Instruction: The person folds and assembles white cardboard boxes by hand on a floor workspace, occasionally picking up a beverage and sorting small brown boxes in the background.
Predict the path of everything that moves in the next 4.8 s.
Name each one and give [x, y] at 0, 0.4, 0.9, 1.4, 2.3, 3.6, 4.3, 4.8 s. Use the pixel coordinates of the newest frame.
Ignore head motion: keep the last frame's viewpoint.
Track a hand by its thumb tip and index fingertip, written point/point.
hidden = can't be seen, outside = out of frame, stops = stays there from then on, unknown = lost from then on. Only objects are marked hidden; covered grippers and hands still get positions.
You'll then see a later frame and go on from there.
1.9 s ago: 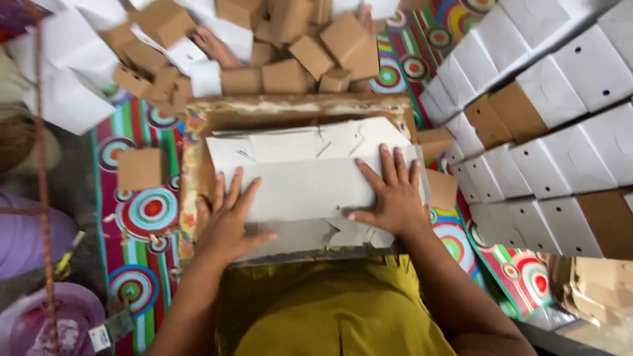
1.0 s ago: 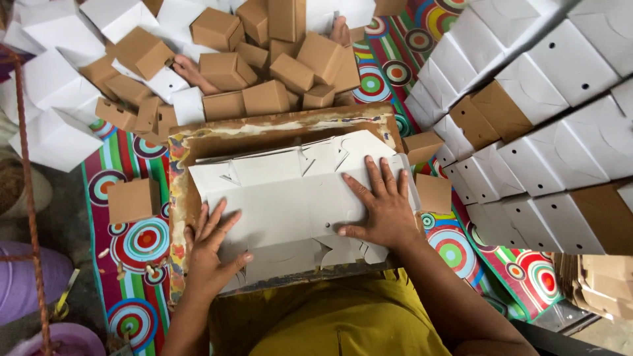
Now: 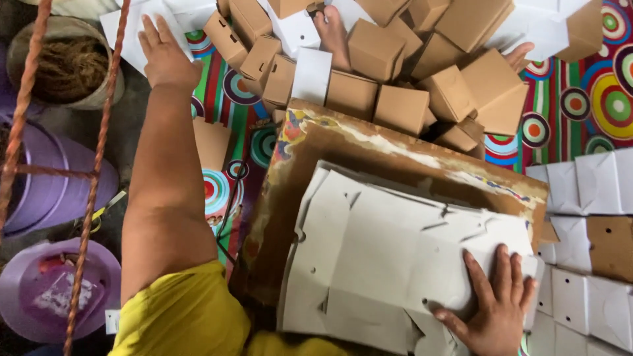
white cardboard box: [141, 35] [151, 36] [185, 83] [221, 244] outside outside outside outside
small brown box: [211, 144] [211, 144] [211, 144] [211, 151] [211, 161] [225, 153] stops
left hand: [200, 59]/[156, 16] [181, 65]/[166, 25] [177, 68]/[122, 38] [225, 276]/[163, 212] [192, 167]/[198, 165] outside/[446, 325] outside/[441, 324] outside/[433, 335]
right hand: [433, 313]/[471, 257] [440, 310]/[477, 250] [435, 289]/[467, 237] [465, 306]/[478, 263] outside outside/[541, 327] outside outside

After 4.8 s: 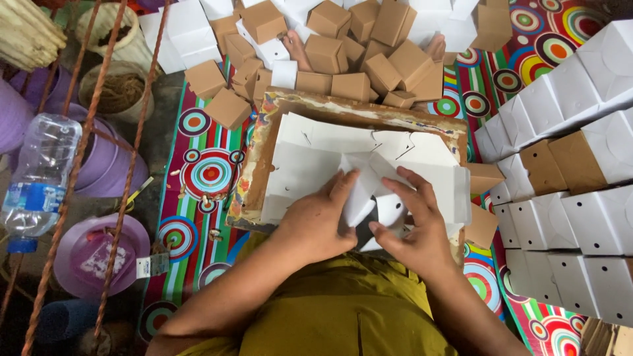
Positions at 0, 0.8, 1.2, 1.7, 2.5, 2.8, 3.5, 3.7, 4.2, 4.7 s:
white cardboard box: [374, 200] [375, 199] [374, 194] [379, 135] [378, 155] [392, 158] [393, 164] [398, 166] [408, 171] [415, 187]
left hand: [352, 230]/[356, 167] [352, 198]/[365, 140] [337, 174]/[368, 159] [317, 111]/[323, 104] [332, 114]/[321, 65] [320, 171]/[324, 132] [345, 144]/[348, 124] [345, 154]/[357, 132] [368, 197]/[374, 156] [375, 210]/[372, 182]
right hand: [374, 222]/[388, 179] [371, 203]/[387, 163] [383, 196]/[387, 161] [430, 158]/[450, 125] [438, 119]/[444, 130] [452, 143]/[454, 142] [401, 197]/[397, 188] [413, 185]/[422, 151] [400, 180]/[397, 161] [402, 181]/[396, 178]

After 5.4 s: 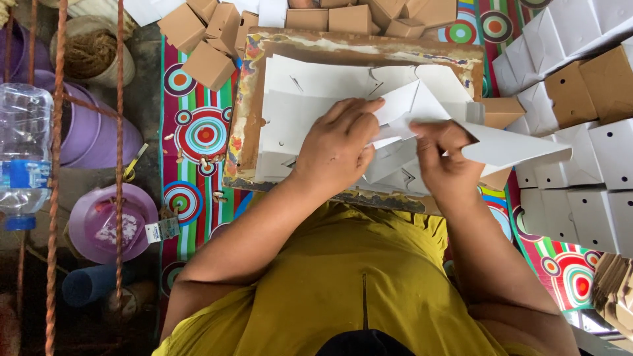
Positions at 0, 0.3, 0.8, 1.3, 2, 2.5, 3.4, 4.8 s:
white cardboard box: [425, 129] [431, 132] [434, 145] [424, 154] [386, 113] [383, 108] [389, 100] [373, 113]
left hand: [364, 135]/[368, 135] [377, 135]/[376, 143] [358, 111]/[360, 112] [368, 120]/[368, 124] [294, 90]/[291, 85] [276, 95]/[292, 81] [320, 145]/[321, 141] [292, 124]/[296, 127]
right hand: [420, 125]/[411, 128] [429, 122]/[431, 124] [414, 126]/[440, 89] [388, 137]/[449, 87] [393, 157]/[386, 152] [383, 160]/[380, 157] [421, 125]/[427, 123] [397, 142]/[398, 148]

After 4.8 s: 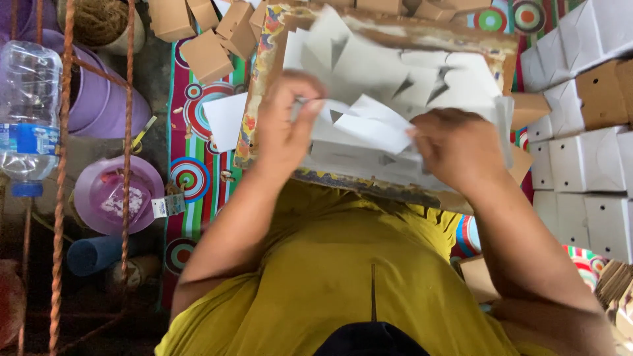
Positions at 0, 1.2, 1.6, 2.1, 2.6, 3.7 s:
white cardboard box: [396, 94] [380, 85] stops
small cigarette pack: [168, 206] [168, 206] [168, 206] [170, 187] [180, 135] [198, 128]
left hand: [314, 96]/[317, 101] [231, 168]/[222, 166] [234, 184]/[228, 190] [191, 187]/[160, 195] [195, 136]/[179, 140] [251, 137]/[231, 122]
right hand: [419, 127]/[419, 133] [407, 187]/[409, 145] [411, 175]/[410, 134] [407, 162]/[412, 123] [414, 165]/[417, 126] [288, 144]/[248, 84]

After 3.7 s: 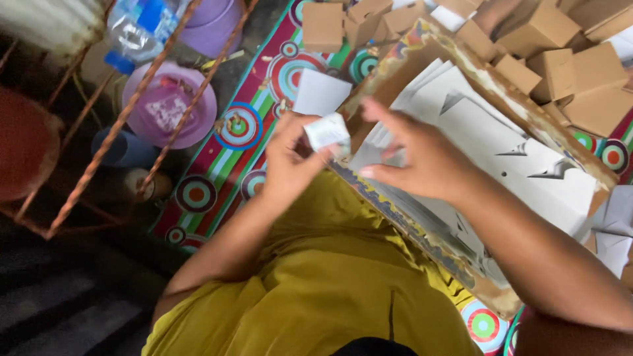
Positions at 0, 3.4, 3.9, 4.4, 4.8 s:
glass mug of coffee: [146, 184] [134, 177] [169, 166] [232, 103] [351, 115]
left hand: [335, 147]/[326, 123] [155, 197]/[166, 196] [187, 188]/[198, 188] [236, 135]/[235, 149] [316, 145]/[301, 155]

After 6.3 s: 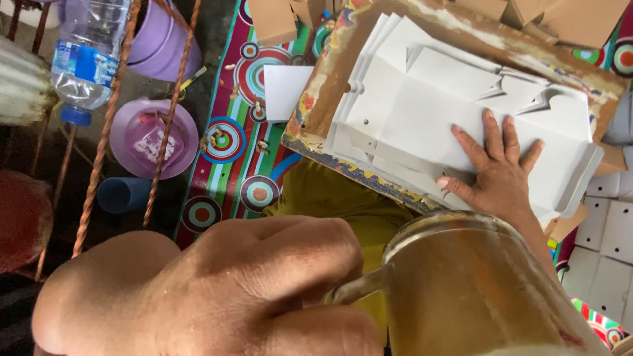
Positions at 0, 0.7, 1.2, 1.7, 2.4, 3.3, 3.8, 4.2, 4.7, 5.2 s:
white cardboard box: [465, 124] [465, 124] [465, 124] [465, 124] [465, 124] [465, 124] [465, 124] [465, 124] [465, 124] [445, 113]
glass mug of coffee: [480, 292] [370, 295] [277, 303] [106, 114] [168, 161] [140, 182] [139, 166] [161, 154] stops
left hand: [343, 348]/[343, 335] outside/[268, 336] outside/[223, 334] [129, 135]/[148, 155] [188, 179]/[198, 188] [165, 195]/[176, 190] [164, 178]/[178, 175] [187, 184]/[196, 189] [329, 60]/[312, 41] [359, 78]/[344, 54]
right hand: [441, 181]/[456, 129] [440, 182]/[454, 129] [438, 185]/[450, 133] [414, 181]/[426, 132] [404, 170]/[416, 122] [404, 162]/[415, 114] [410, 164]/[419, 115] [449, 171]/[460, 129] [525, 144]/[591, 115] [516, 139]/[585, 97]

